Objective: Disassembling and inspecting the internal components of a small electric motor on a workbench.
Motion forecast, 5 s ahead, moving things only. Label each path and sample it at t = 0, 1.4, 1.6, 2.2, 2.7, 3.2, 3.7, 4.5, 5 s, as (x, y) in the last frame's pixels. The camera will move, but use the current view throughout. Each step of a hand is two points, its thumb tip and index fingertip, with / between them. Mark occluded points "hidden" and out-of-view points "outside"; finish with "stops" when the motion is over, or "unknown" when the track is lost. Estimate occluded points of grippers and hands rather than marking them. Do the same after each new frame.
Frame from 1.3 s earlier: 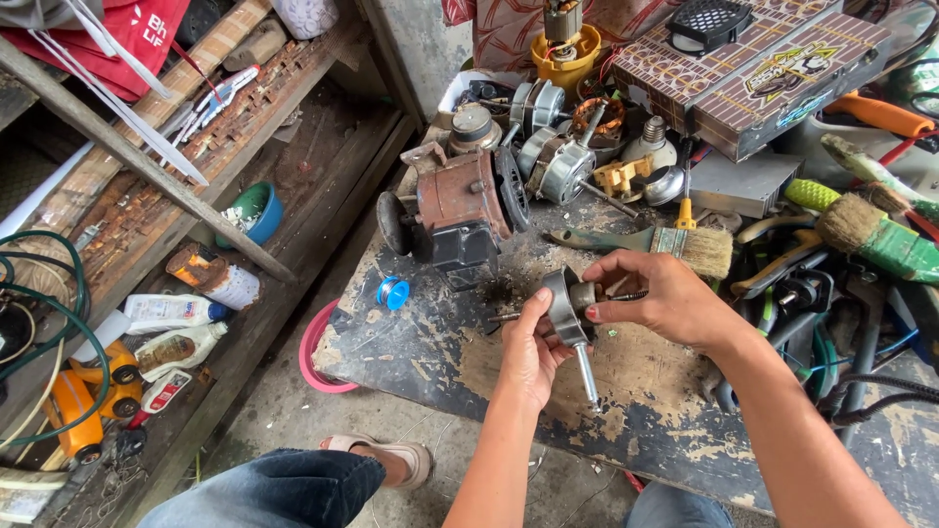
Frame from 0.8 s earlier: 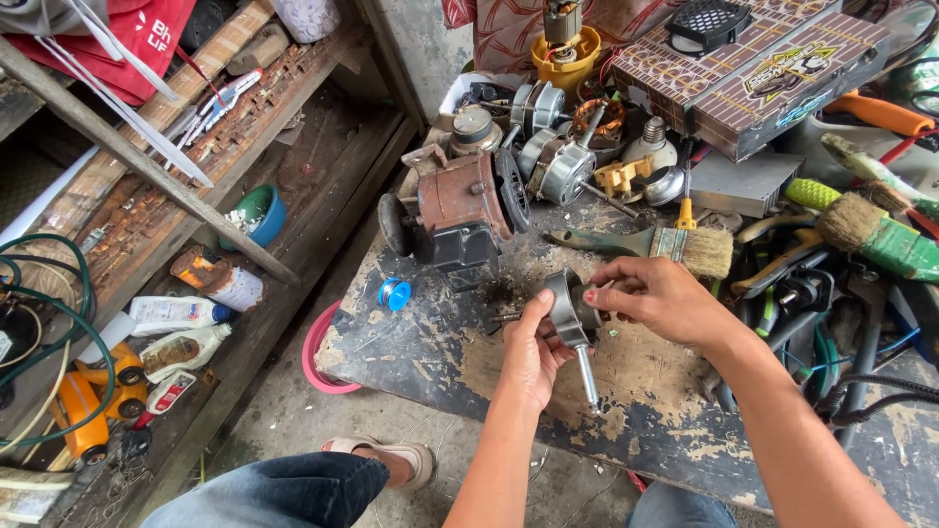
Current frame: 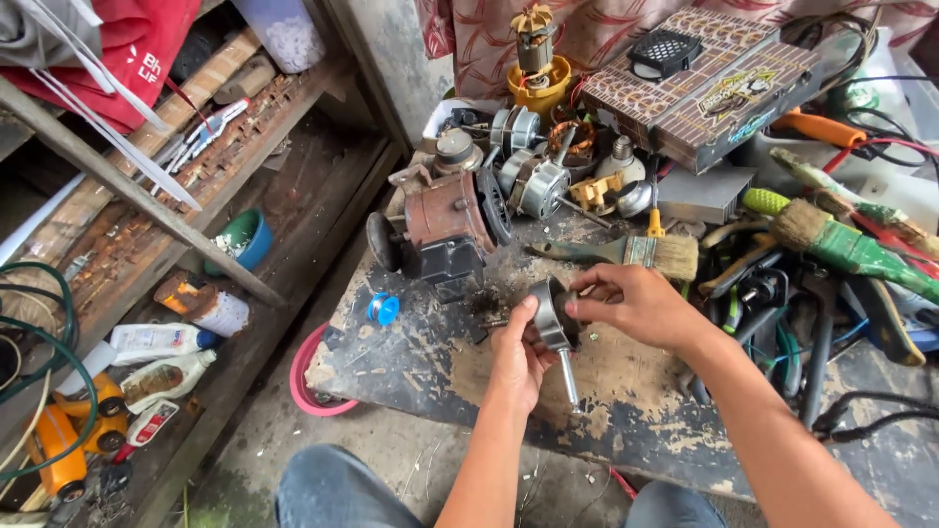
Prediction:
silver motor end housing with mounting pin: (550, 314) (559, 310) (561, 315) (567, 316) (615, 315) (612, 319) (607, 319) (606, 292) (589, 266)
motor rotor with steel shaft: (569, 308) (578, 306) (579, 312) (586, 312) (636, 313) (633, 317) (629, 318) (624, 291) (610, 264)
left hand: (534, 301)/(549, 316) (546, 296)/(557, 315) (548, 298)/(558, 318) (557, 300)/(564, 320) (615, 287)/(605, 314) (610, 302)/(596, 315) (607, 301)/(598, 316) (604, 277)/(579, 293) (585, 245)/(579, 267)
right hand: (565, 307)/(570, 294) (574, 326)/(577, 289) (577, 309)/(582, 292) (583, 323)/(591, 297) (630, 329)/(640, 294) (617, 334)/(629, 303) (624, 308)/(625, 301) (619, 312)/(629, 275) (599, 283)/(613, 246)

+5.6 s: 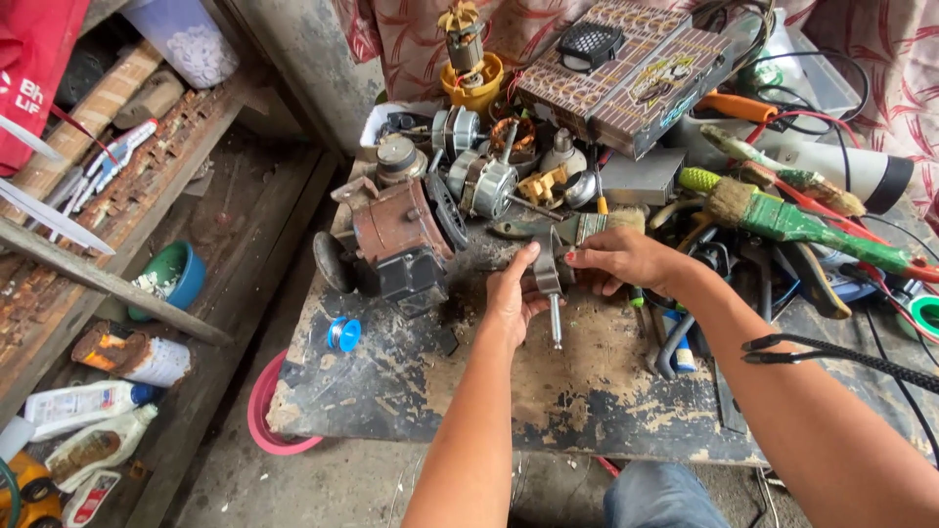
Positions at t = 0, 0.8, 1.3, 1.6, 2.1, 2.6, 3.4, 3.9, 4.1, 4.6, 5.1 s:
right hand: (567, 261)/(574, 266) (566, 274)/(575, 266) (567, 263)/(574, 277) (566, 290)/(571, 259) (570, 268)/(576, 270) (571, 280)/(576, 265) (578, 276)/(582, 254) (574, 276)/(574, 249) (574, 261)/(577, 266) (575, 271)/(573, 250) (577, 258)/(574, 258)

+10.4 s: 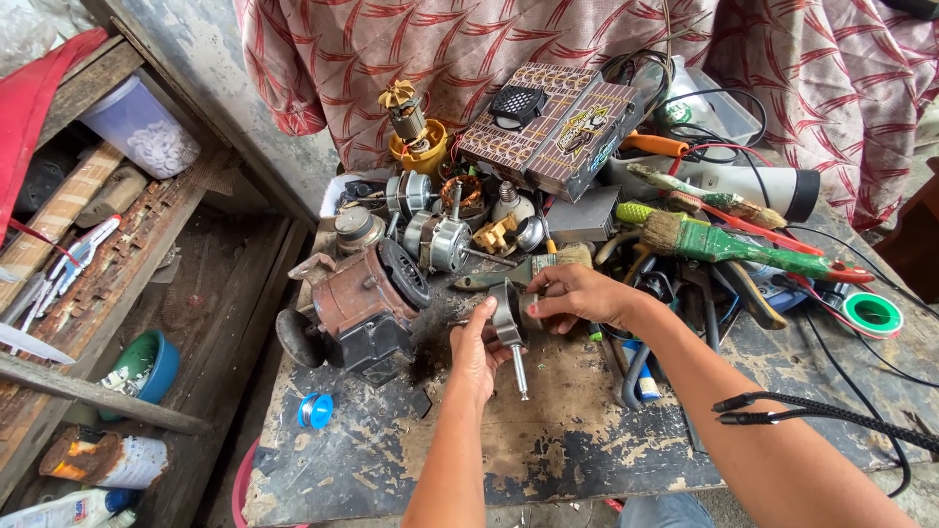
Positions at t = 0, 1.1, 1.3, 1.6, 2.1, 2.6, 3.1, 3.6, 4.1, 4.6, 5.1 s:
right hand: (525, 316)/(528, 299) (525, 316)/(525, 300) (530, 315)/(529, 295) (525, 306)/(528, 301) (531, 318)/(530, 294) (532, 321)/(531, 294) (531, 314)/(528, 285) (546, 291)/(552, 285) (553, 285)/(558, 286) (545, 282)/(552, 291) (543, 284)/(552, 301)

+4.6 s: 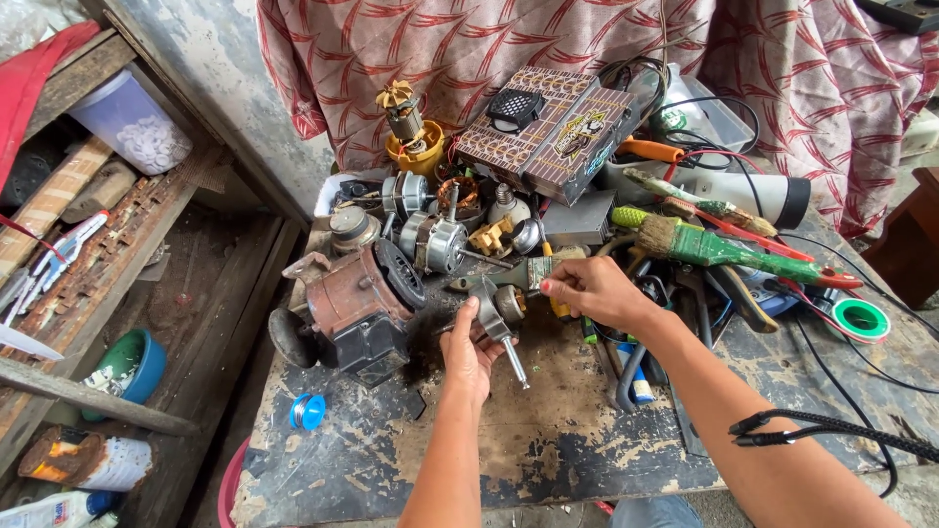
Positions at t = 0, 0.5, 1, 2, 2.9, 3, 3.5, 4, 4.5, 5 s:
right hand: (542, 283)/(549, 292) (540, 285)/(548, 302) (539, 288)/(543, 295) (538, 298)/(545, 299) (493, 331)/(495, 285) (493, 326)/(499, 292) (504, 294)/(509, 274) (539, 303)/(531, 294) (539, 287)/(542, 293) (538, 275)/(550, 312)

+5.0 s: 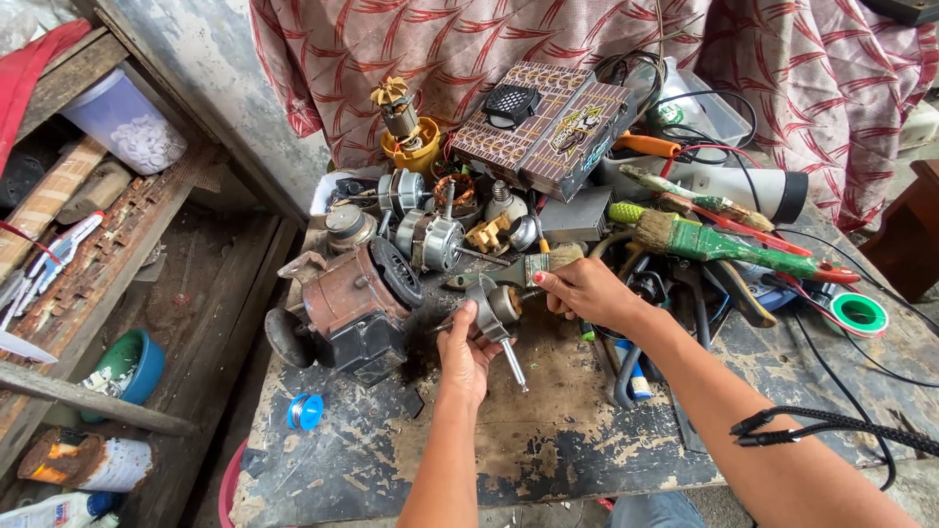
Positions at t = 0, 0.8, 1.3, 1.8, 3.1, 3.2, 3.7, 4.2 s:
right hand: (535, 272)/(548, 308) (535, 271)/(549, 307) (535, 285)/(544, 296) (539, 294)/(543, 286) (538, 294)/(545, 295) (536, 285)/(548, 304) (541, 290)/(544, 292) (537, 295)/(543, 292)

